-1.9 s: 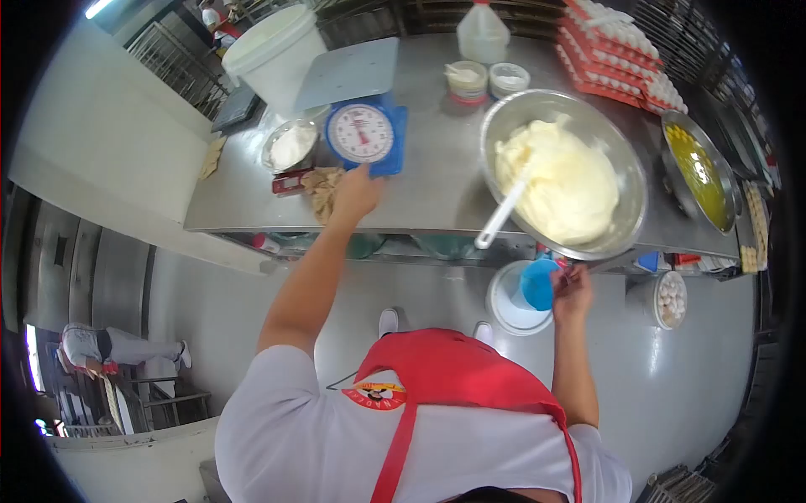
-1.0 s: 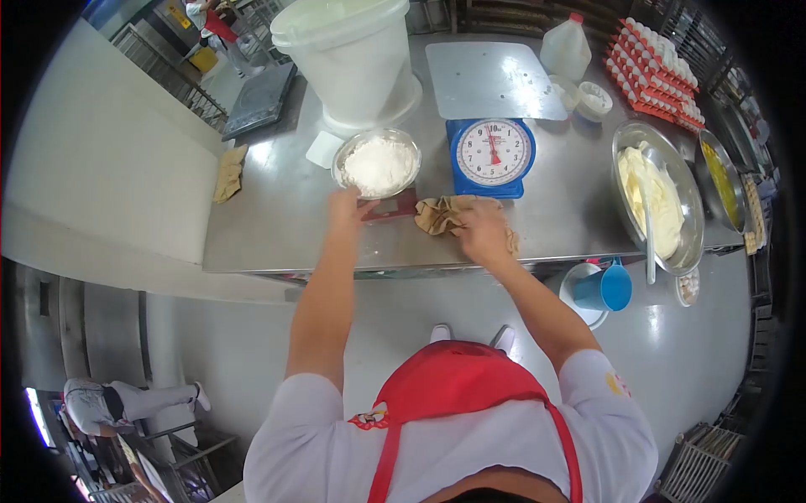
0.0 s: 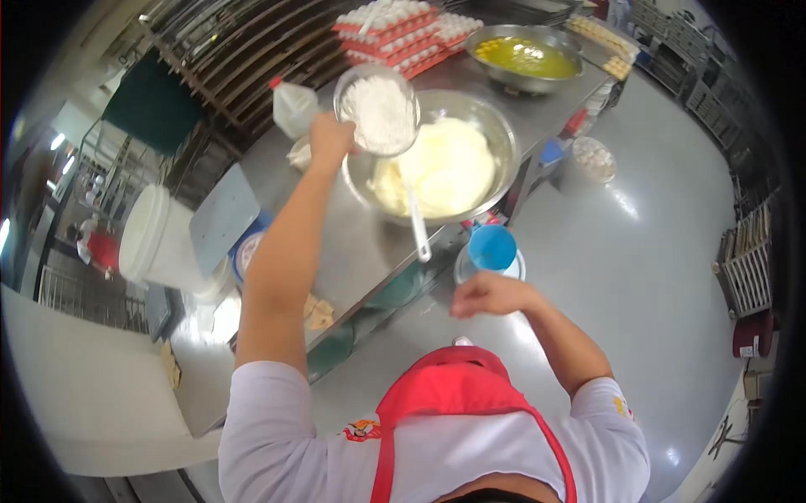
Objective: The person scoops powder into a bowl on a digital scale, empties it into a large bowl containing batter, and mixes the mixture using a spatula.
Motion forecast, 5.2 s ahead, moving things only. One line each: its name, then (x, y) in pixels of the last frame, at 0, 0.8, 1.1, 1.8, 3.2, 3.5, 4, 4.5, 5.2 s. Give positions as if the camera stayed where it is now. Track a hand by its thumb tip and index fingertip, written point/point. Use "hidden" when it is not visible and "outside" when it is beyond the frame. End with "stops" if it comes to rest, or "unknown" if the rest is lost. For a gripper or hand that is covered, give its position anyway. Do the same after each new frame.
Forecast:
small steel bowl: (377, 109) (429, 100) (357, 88) (220, 310) stops
white plastic scoop: hidden hidden hidden hidden (345, 373) (322, 381) (320, 368) (278, 402) (200, 326)
green plastic bin: (330, 352) (330, 352) (330, 352) (330, 352) (358, 405) (360, 406) (352, 384) (343, 371) (330, 373)
left hand: (350, 128)/(348, 127) (409, 114)/(408, 113) (333, 111)/(329, 105) (219, 331)/(220, 330) (348, 381)/(340, 380) (335, 350)/(330, 349) (316, 390)/(311, 388) (275, 425)/(274, 421) (182, 328)/(181, 325)
right hand: (458, 313)/(459, 314) (490, 104)/(463, 132) (475, 90)/(459, 112) (320, 365)/(319, 358) (362, 413)/(375, 398) (363, 412)/(377, 399) (352, 402)/(363, 393) (341, 387)/(345, 384) (334, 373)/(340, 371)

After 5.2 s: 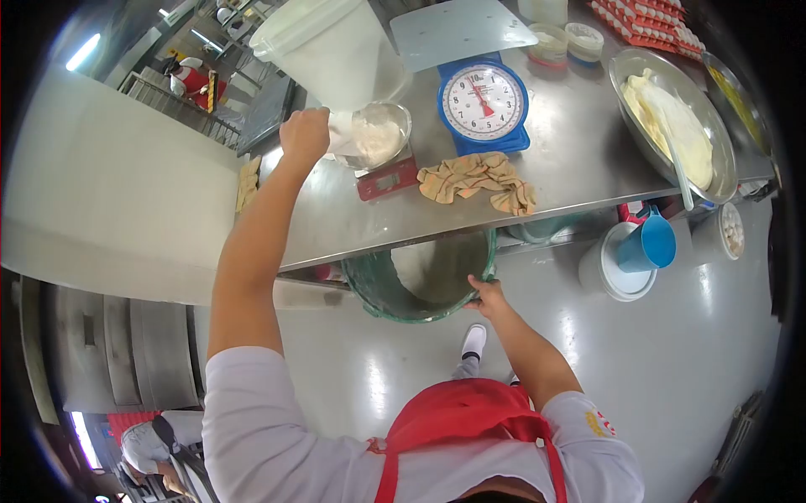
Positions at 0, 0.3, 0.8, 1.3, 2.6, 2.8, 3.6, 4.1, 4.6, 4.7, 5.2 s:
white plastic scoop: (349, 133) (341, 121) (313, 134) (431, 279) (321, 174) (333, 135) (308, 136) (324, 114) (293, 144) (290, 157) (424, 273)
left hand: (320, 124)/(319, 121) (324, 106)/(324, 104) (284, 149)/(275, 143) (412, 285)/(404, 282) (289, 200)/(280, 194) (301, 139)/(302, 131) (274, 144)/(272, 140) (295, 114)/(302, 103) (264, 166)/(258, 162) (265, 178)/(261, 175) (403, 277)/(396, 271)
right hand: (470, 276)/(472, 276) (470, 276)/(474, 277) (470, 288)/(473, 286) (476, 315)/(488, 315) (475, 272)/(475, 277) (472, 262)/(474, 267) (470, 266)/(471, 268) (469, 266)/(474, 268) (469, 267)/(471, 269) (469, 268)/(473, 271) (473, 265)/(479, 271)

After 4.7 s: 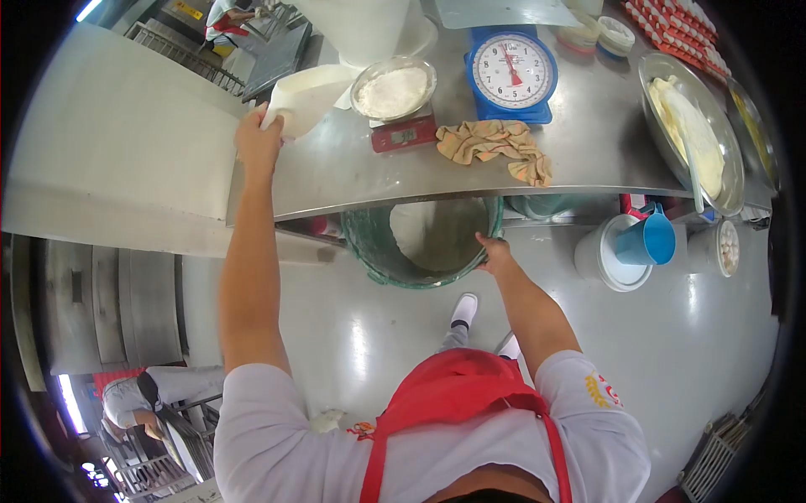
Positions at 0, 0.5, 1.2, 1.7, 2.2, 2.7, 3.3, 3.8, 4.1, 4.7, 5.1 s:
white plastic scoop: (309, 98) (430, 233) (447, 220) (350, 159) (340, 77) (336, 78) (325, 84) (316, 176) (330, 139) (341, 101) (312, 115)
left hand: (280, 117)/(275, 114) (407, 235)/(401, 229) (426, 225)/(420, 218) (308, 190)/(305, 186) (306, 88)/(306, 82) (302, 89)/(301, 86) (297, 106)/(286, 103) (293, 204)/(293, 205) (309, 164)/(308, 165) (312, 116)/(306, 111) (287, 138)/(280, 139)

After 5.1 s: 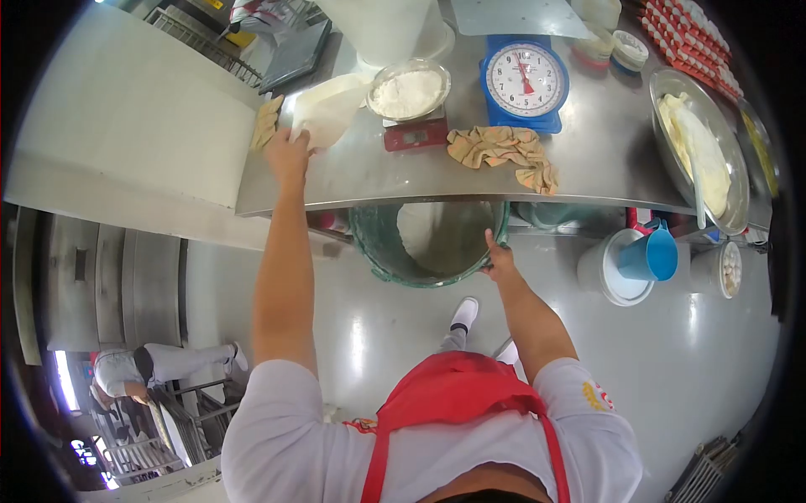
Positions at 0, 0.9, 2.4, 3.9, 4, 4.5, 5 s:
white plastic scoop: (327, 111) hidden (431, 235) (355, 112) (360, 92) (356, 84) (335, 100)
green plastic bin: (429, 241) (428, 255) (423, 277) (424, 239) stops
left hand: (302, 131)/(295, 131) (424, 227)/(416, 216) (437, 255)/(430, 245) (329, 134)/(320, 129) (335, 110)/(327, 104) (328, 103)/(321, 97) (320, 121)/(318, 125)
right hand: (488, 230)/(487, 240) (461, 238)/(455, 240) (462, 290)/(461, 287) (455, 261)/(452, 259) stops

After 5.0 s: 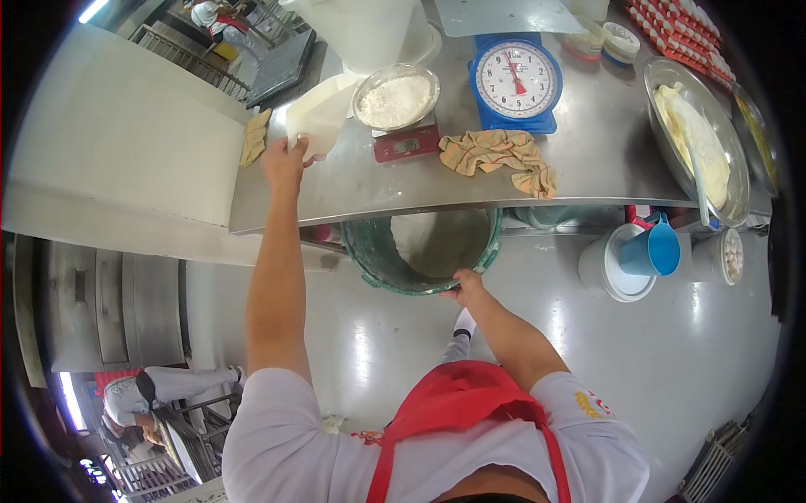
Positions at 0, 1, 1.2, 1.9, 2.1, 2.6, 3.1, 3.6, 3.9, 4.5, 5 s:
tan striped cloth: (499, 156) (499, 156) (499, 156) (499, 156) (499, 156) (499, 156) (499, 156) (513, 149) (533, 147) stops
large steel bowl of batter: (695, 143) (695, 143) (695, 143) (695, 143) (695, 143) (695, 143) (695, 143) (695, 143) (695, 143) (703, 148) (715, 150)
white spatula: (700, 189) (700, 189) (700, 189) (700, 189) (700, 189) (700, 189) (700, 189) (700, 189) (707, 184) (711, 155) (715, 151)
white plastic scoop: (320, 113) (344, 120) (346, 115) (326, 157) (372, 230) (413, 227) hidden hidden hidden hidden hidden
green plastic bin: (421, 249) (422, 249) (422, 249) (421, 249) (433, 252) (423, 258) (418, 236) (474, 226) stops
left hand: (305, 136)/(304, 140) (323, 131)/(310, 127) (326, 124)/(312, 121) (303, 185)/(303, 188) (339, 246)/(338, 249) (432, 242)/(422, 233) (396, 231)/(393, 216) (542, 151)/(536, 143) (701, 187)/(693, 149) (702, 151)/(694, 143) (706, 150)/(702, 139)
right hand: (455, 274)/(452, 272) (454, 272)/(451, 271) (455, 273)/(452, 272) (454, 274)/(453, 271) (454, 274)/(453, 270) (455, 273)/(452, 271) (445, 216)/(438, 220) (667, 325)/(661, 323) (757, 197)/(750, 195) (747, 189)/(743, 173) (750, 207)/(747, 195)

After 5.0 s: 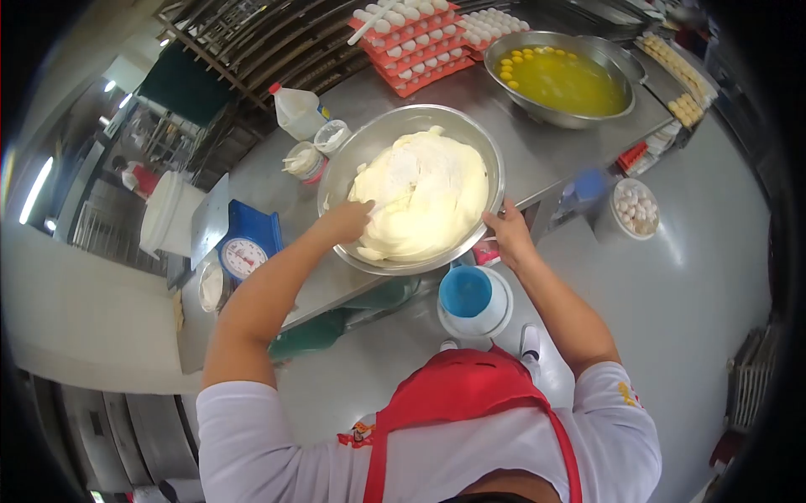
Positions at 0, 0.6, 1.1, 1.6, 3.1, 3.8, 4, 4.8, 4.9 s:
large steel bowl of batter: (411, 190) (417, 192) (416, 188) (418, 179) (415, 174) (421, 174) (414, 175) (409, 175) (407, 180)
white spatula: (382, 206) (416, 208) (413, 231) (383, 216) (394, 201) (413, 216) (378, 218) (371, 220) (386, 230)
left hand: (368, 217)/(374, 202) (417, 216)/(414, 203) (403, 244)/(407, 230) (376, 224)/(374, 216) (384, 207)/(382, 200) (425, 201)/(421, 186) (369, 226)/(373, 208) (364, 231)/(369, 213) (374, 239)/(385, 221)
right hand: (484, 212)/(491, 193) (503, 188)/(496, 167) (501, 177)/(493, 161) (506, 164)/(507, 155) (498, 188)/(499, 174) (495, 195)/(493, 181) (501, 157)/(497, 151) (496, 149)/(498, 140) (492, 160)/(487, 147)

